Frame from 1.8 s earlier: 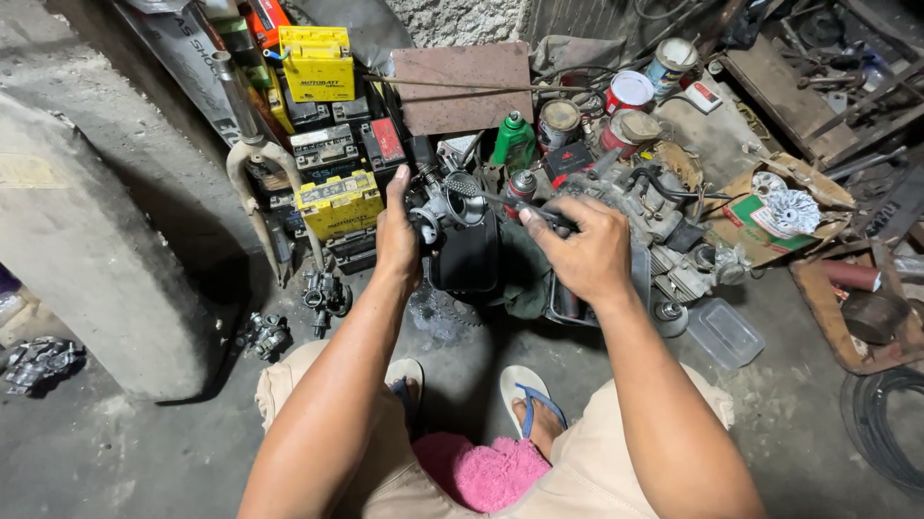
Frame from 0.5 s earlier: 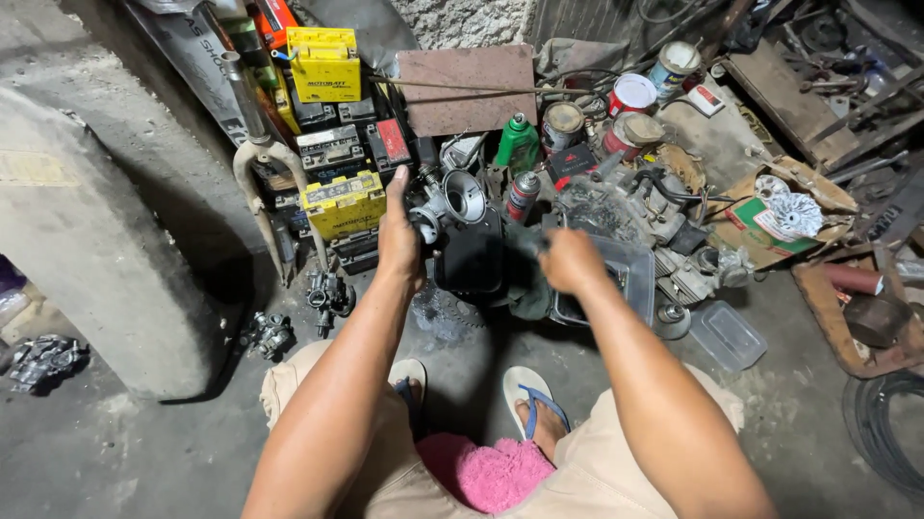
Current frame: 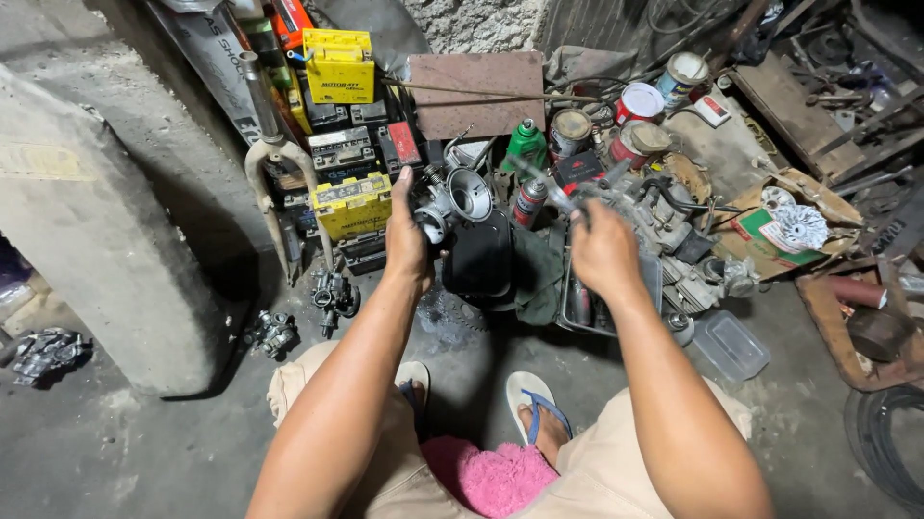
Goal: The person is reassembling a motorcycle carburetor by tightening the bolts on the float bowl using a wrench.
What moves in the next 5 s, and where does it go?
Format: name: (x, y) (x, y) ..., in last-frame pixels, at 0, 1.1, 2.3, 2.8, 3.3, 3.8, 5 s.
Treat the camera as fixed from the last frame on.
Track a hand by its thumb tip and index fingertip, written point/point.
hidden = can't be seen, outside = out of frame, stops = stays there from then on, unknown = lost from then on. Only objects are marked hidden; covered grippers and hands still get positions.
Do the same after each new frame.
dark-handled cleaning brush: (549, 189) (530, 198) (544, 198) (539, 212) (542, 224) (546, 210) (546, 209)
left hand: (412, 157)/(443, 186) (425, 163)/(453, 196) (427, 157)/(456, 189) (421, 172)/(439, 198) (418, 176)/(428, 197) (419, 185)/(426, 201) (425, 176)/(428, 187)
right hand: (576, 217)/(579, 209) (561, 218)/(562, 215) (572, 217)/(577, 209) (570, 229)/(577, 221) (572, 238)/(577, 230) (576, 225)/(583, 214) (574, 225)/(584, 218)

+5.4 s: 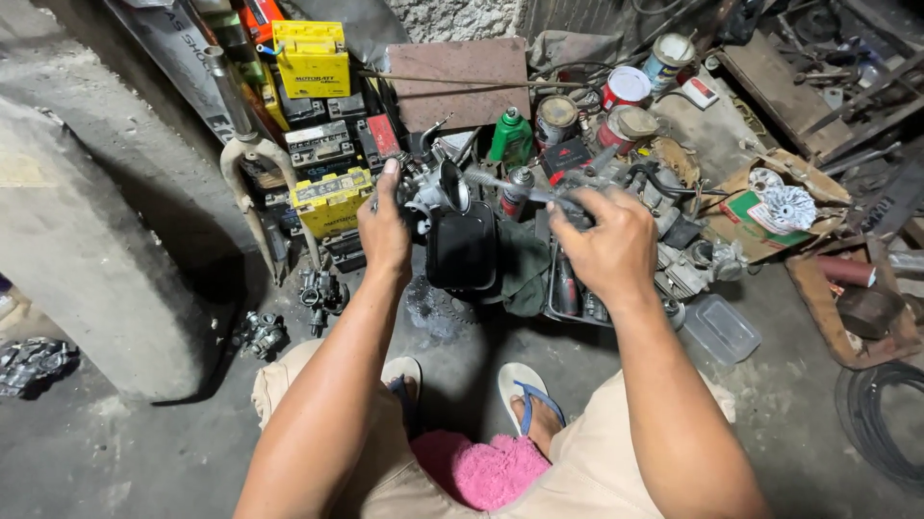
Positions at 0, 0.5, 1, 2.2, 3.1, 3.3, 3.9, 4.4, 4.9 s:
silver metal carburetor: (432, 190) (426, 189) (432, 193) (429, 194) (434, 201) (429, 192) (442, 210) (437, 207) (436, 202)
dark-handled cleaning brush: (528, 193) (516, 202) (517, 216) (517, 226) (518, 232) (520, 241) (533, 196) (518, 199) (522, 196)
left hand: (390, 172)/(400, 182) (385, 180)/(392, 186) (400, 178)/(401, 191) (419, 178)/(400, 185) (417, 188)/(408, 190) (412, 177)/(384, 184) (403, 178)/(411, 177) (392, 172)/(422, 179) (395, 164)/(425, 180)
right hand: (555, 210)/(567, 202) (548, 219)/(555, 210) (536, 236)/(554, 225) (541, 237)/(555, 259) (544, 237)/(557, 259) (541, 242)/(554, 264) (552, 203)/(555, 215) (530, 206)/(539, 219) (535, 203)/(544, 214)

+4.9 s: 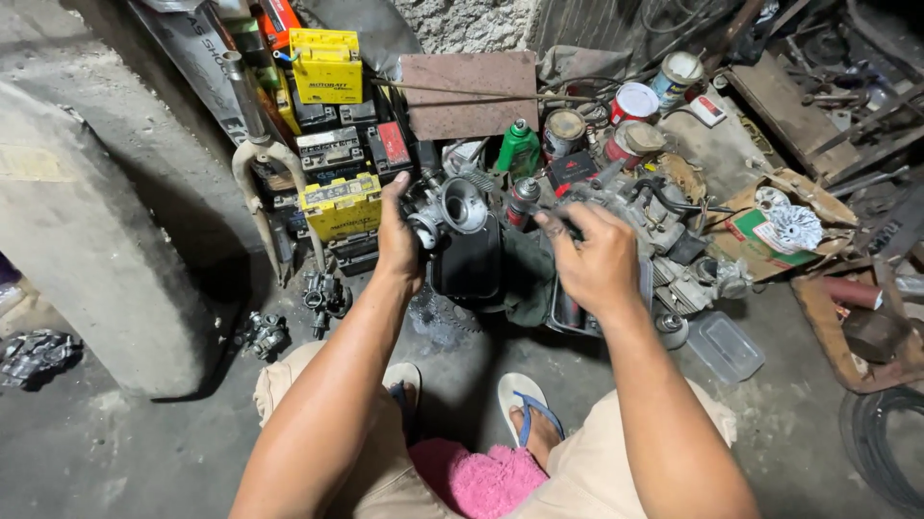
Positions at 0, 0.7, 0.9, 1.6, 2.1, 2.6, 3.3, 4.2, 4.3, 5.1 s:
silver metal carburetor: (445, 209) (424, 197) (427, 196) (449, 212) stops
dark-handled cleaning brush: (530, 206) (525, 216) (512, 234) (511, 205) (513, 217) (514, 218) (508, 230) (512, 230) (520, 212) (520, 207)
left hand: (405, 170)/(434, 187) (381, 156)/(419, 177) (382, 154)/(420, 178) (409, 175)/(431, 177) (410, 173)/(432, 178) (412, 176)/(434, 187) (411, 172)/(435, 184) (417, 172)/(439, 184) stops
right hand: (543, 214)/(552, 224) (550, 232)/(557, 248) (534, 239)/(546, 253) (534, 219)/(544, 235) (531, 224)/(541, 237) (532, 225)/(544, 230) (529, 238)/(542, 237) (530, 236)/(547, 236) (535, 222)/(550, 228) (541, 226)/(553, 236)

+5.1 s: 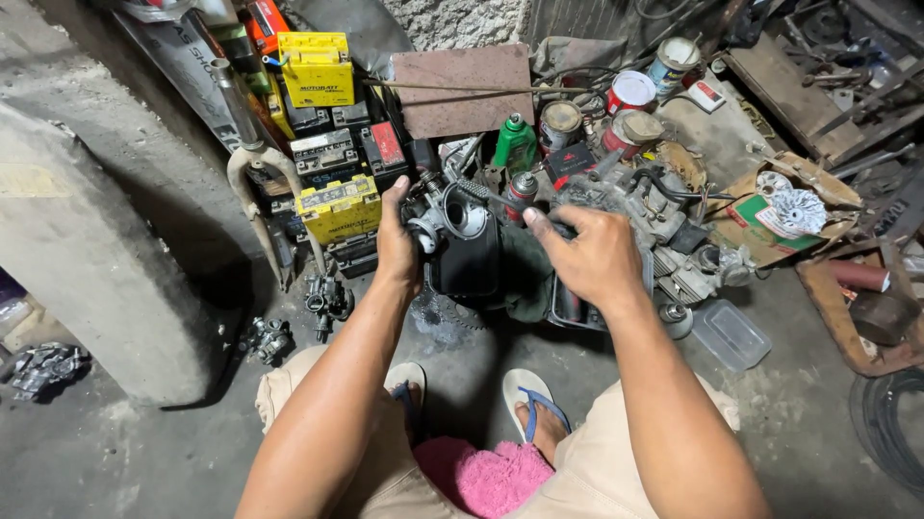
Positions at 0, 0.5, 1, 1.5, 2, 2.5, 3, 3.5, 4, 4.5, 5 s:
silver metal carburetor: (443, 215) (443, 215) (441, 214) (437, 213) (440, 215) (430, 208) (423, 202) (422, 202) (439, 210) stops
dark-handled cleaning brush: (513, 205) (504, 214) (506, 204) (503, 230) (502, 210) (522, 203) (523, 214) (518, 228) (503, 227) (508, 208) (522, 204)
left hand: (408, 180)/(424, 181) (408, 180)/(427, 185) (403, 177)/(426, 181) (400, 177)/(417, 176) (406, 181)/(420, 179) (378, 167)/(409, 179) (375, 160)/(412, 179) (374, 160)/(408, 181) (396, 175)/(408, 177) stops
right hand: (534, 223)/(547, 233) (523, 227)/(534, 240) (525, 221)/(535, 240) (526, 240)/(539, 247) (520, 220)/(534, 229) (544, 221)/(557, 236) (546, 231)/(560, 246) (543, 242)/(559, 255) (528, 239)/(545, 243) (527, 223)/(544, 228) (542, 219)/(558, 226)

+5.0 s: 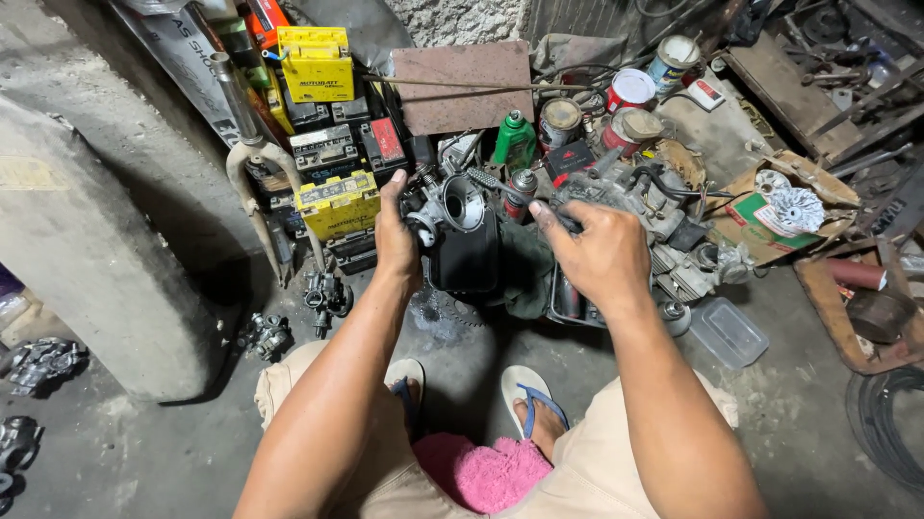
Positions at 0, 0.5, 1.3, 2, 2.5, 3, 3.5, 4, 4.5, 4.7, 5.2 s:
dark-handled cleaning brush: (523, 199) (527, 211) (512, 231) (505, 203) (517, 199) (524, 210) (518, 228) (510, 226) (507, 201) (510, 198) (503, 225)
left hand: (401, 168)/(421, 175) (384, 170)/(391, 168) (394, 166)/(408, 169) (416, 172)/(436, 182) (410, 178)/(427, 180) (385, 164)/(409, 170) (379, 164)/(404, 176) (396, 168)/(415, 170) (405, 175)/(422, 182) (402, 174)/(421, 184) (397, 172)/(410, 172)
right hand: (543, 214)/(558, 222) (551, 224)/(568, 237) (540, 241)/(559, 251) (524, 220)/(545, 224) (536, 213)/(554, 220) (550, 227)/(566, 236) (543, 244)/(563, 252) (534, 240)/(550, 249) (528, 216)/(541, 222) (531, 213)/(546, 219) (529, 240)/(540, 252)

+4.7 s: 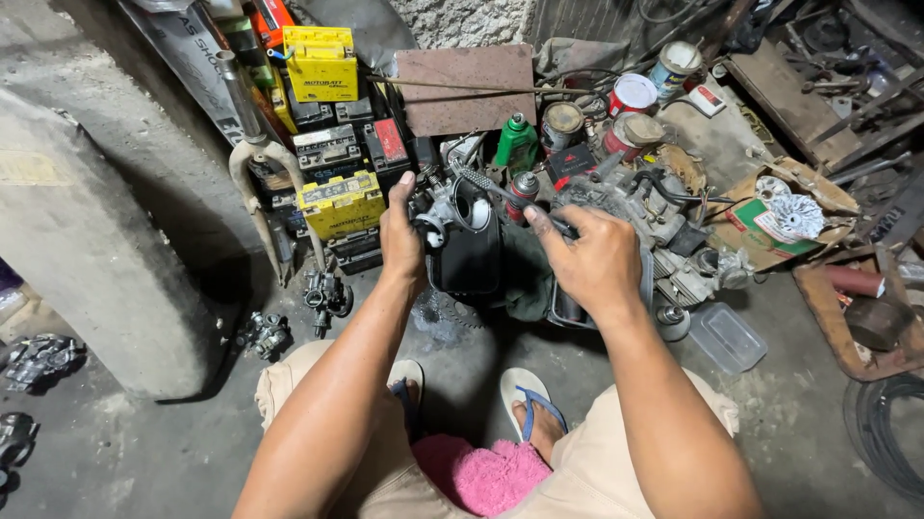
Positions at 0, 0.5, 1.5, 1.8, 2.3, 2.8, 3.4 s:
silver metal carburetor: (450, 208) (439, 205) (436, 202) (435, 203) (435, 193) (454, 190) (433, 190)
dark-handled cleaning brush: (514, 200) (506, 227) (528, 202) (527, 202) (531, 208) (505, 217) (510, 204)
left hand: (406, 175)/(424, 185) (401, 173)/(414, 173) (389, 161)/(425, 173) (386, 161)/(423, 172) (395, 159)/(423, 171) (416, 159)/(424, 168) (389, 162)/(414, 163)
right hand: (534, 215)/(549, 222) (533, 243)/(543, 255) (552, 218)/(566, 226) (549, 219)/(563, 226) (555, 234)/(559, 237) (527, 229)/(527, 222) (532, 224)/(531, 219)

